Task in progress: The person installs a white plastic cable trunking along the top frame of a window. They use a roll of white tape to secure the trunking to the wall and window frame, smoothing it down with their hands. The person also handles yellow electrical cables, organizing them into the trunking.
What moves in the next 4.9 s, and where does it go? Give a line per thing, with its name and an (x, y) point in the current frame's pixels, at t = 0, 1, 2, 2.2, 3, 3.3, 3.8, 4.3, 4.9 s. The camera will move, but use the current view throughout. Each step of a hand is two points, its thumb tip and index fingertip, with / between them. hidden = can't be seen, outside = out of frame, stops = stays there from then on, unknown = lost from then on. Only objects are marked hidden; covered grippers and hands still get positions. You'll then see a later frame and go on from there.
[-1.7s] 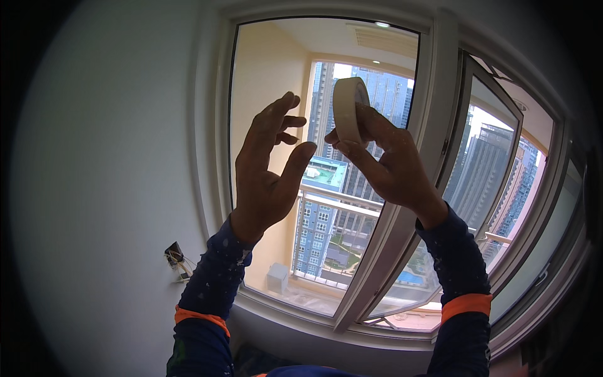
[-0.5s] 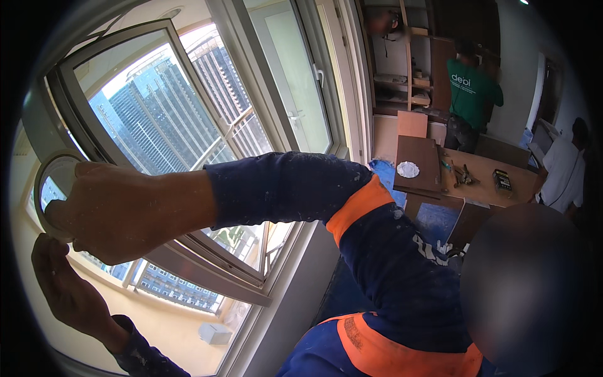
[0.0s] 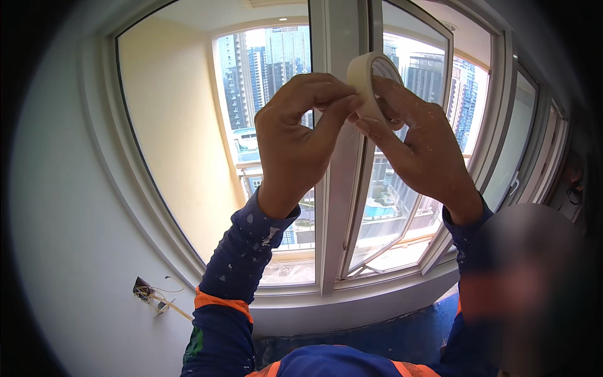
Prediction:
roll of white masking tape: (375, 90) (171, 15) hidden hidden hidden hidden hidden hidden hidden
left hand: (349, 104)/(347, 91) (103, 43)/(107, 43) (110, 32)/(111, 38) (107, 33)/(109, 38) (108, 33)/(108, 39) (106, 33)/(103, 36) (115, 40)/(108, 33) stops
right hand: (364, 121)/(362, 90) (162, 13)/(160, 10) (143, 3)/(150, 3) (143, 4)/(150, 4) (142, 5)/(149, 4) (141, 7)/(148, 7) (139, 3)/(145, 3) outside outside

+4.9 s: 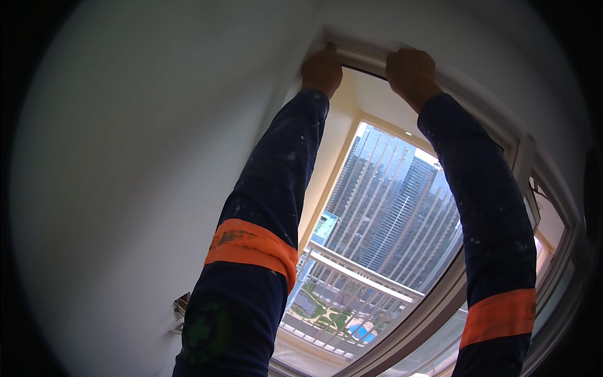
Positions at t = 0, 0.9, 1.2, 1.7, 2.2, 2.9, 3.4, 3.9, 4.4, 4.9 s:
roll of white masking tape: hidden hidden hidden hidden hidden hidden (411, 84) (424, 83) (428, 80) (429, 86)
left hand: (331, 59)/(329, 52) (334, 61)/(331, 47) (334, 61)/(331, 44) (331, 60)/(328, 50) (330, 67)/(325, 57) (356, 75)/(355, 48) (386, 87)/(385, 74) (350, 74)/(347, 46) stops
right hand: (399, 66)/(401, 69) (404, 64)/(406, 66) (402, 66)/(404, 68) (400, 66)/(402, 68) (399, 69)/(400, 70) (403, 63)/(405, 60) (400, 62)/(404, 57) (408, 60)/(409, 56) (411, 54)/(411, 50) (414, 62)/(410, 57)

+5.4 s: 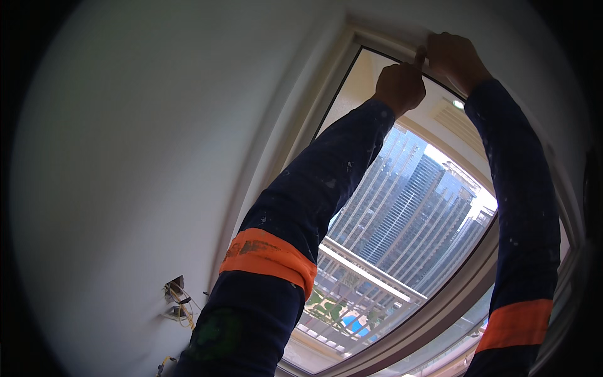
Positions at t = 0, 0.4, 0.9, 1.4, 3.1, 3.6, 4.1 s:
roll of white masking tape: (450, 79) (448, 79) (450, 80) (466, 73) (551, 180) (549, 169) (548, 168)
left hand: (410, 78)/(410, 46) (369, 47)/(362, 32) (405, 77)/(408, 45) (405, 77)/(411, 51) (418, 95)/(416, 57) stops
right hand: (436, 51)/(435, 47) (436, 51)/(436, 49) (436, 52)/(436, 45) (461, 70)/(451, 41) (535, 161)/(536, 156) (525, 163)/(528, 158) (523, 172)/(526, 158)

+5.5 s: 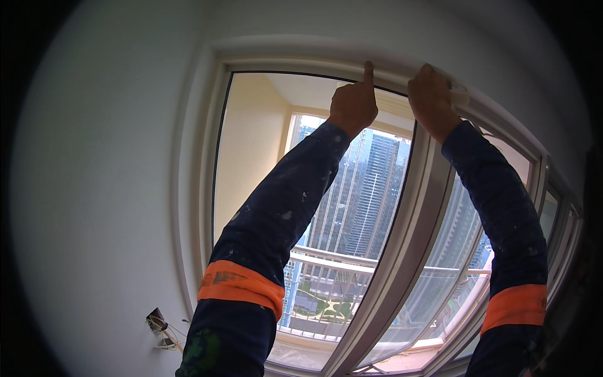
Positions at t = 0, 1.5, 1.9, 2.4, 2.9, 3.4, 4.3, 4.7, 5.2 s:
roll of white masking tape: (456, 95) (463, 101) (463, 98) (448, 109) hidden hidden hidden (454, 93) (472, 90)
left hand: (364, 99)/(364, 65) (378, 103)/(376, 67) (383, 100)/(379, 67) (394, 102)/(390, 69) (396, 102)/(397, 74) (241, 75)/(231, 54) (399, 89)/(406, 69) (411, 96)/(413, 77) (410, 102)/(410, 78)
right hand: (423, 101)/(424, 90) (432, 89)/(433, 86) (430, 86)/(431, 84) (425, 76)/(428, 75) (426, 77)/(428, 74) (427, 74)/(428, 75) (425, 71)/(432, 64) (439, 77)/(428, 63) (447, 75)/(450, 73)

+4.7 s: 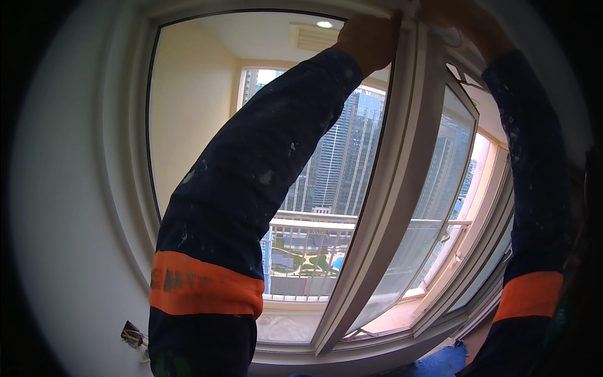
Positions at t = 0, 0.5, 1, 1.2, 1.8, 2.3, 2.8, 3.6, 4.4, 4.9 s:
roll of white masking tape: (445, 32) (465, 32) (463, 31) (465, 27) (463, 27) (456, 27) (460, 41) (461, 21) (456, 15) (463, 21)
left hand: (390, 32)/(393, 13) (389, 38)/(390, 14) (396, 40)/(396, 12) (404, 42)/(396, 13) (399, 47)/(395, 13) (410, 43)/(407, 28) (406, 33)/(407, 18) (408, 48)/(402, 14) stops
right hand: (428, 13)/outside (438, 13)/(439, 12) (444, 14)/(449, 19) (439, 9)/(446, 12) (436, 11)/(438, 8) (430, 11)/(432, 8) (429, 16)/(434, 10) outside outside outside/(445, 0)

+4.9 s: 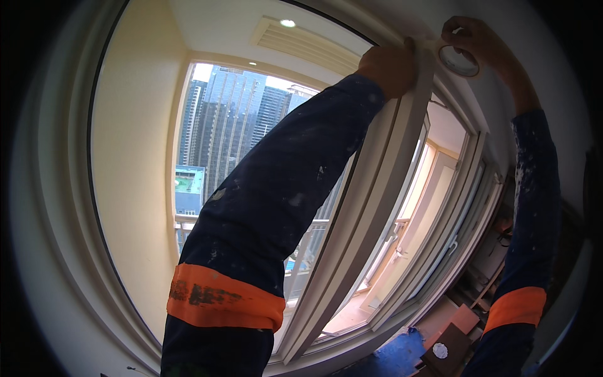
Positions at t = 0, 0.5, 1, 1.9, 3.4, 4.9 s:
roll of white masking tape: (459, 59) (458, 64) (460, 65) (457, 72) (435, 71) (440, 74)
left hand: (402, 70)/(402, 40) (405, 72)/(404, 42) (406, 70)/(405, 40) (394, 73)/(402, 38) (388, 72)/(404, 38) (422, 48)/(398, 41)
right hand: (445, 34)/(448, 37) (448, 40)/(450, 42) (451, 42)/(451, 43) (452, 54)/(451, 53) (430, 54)/(426, 51) (440, 61)/(434, 58)

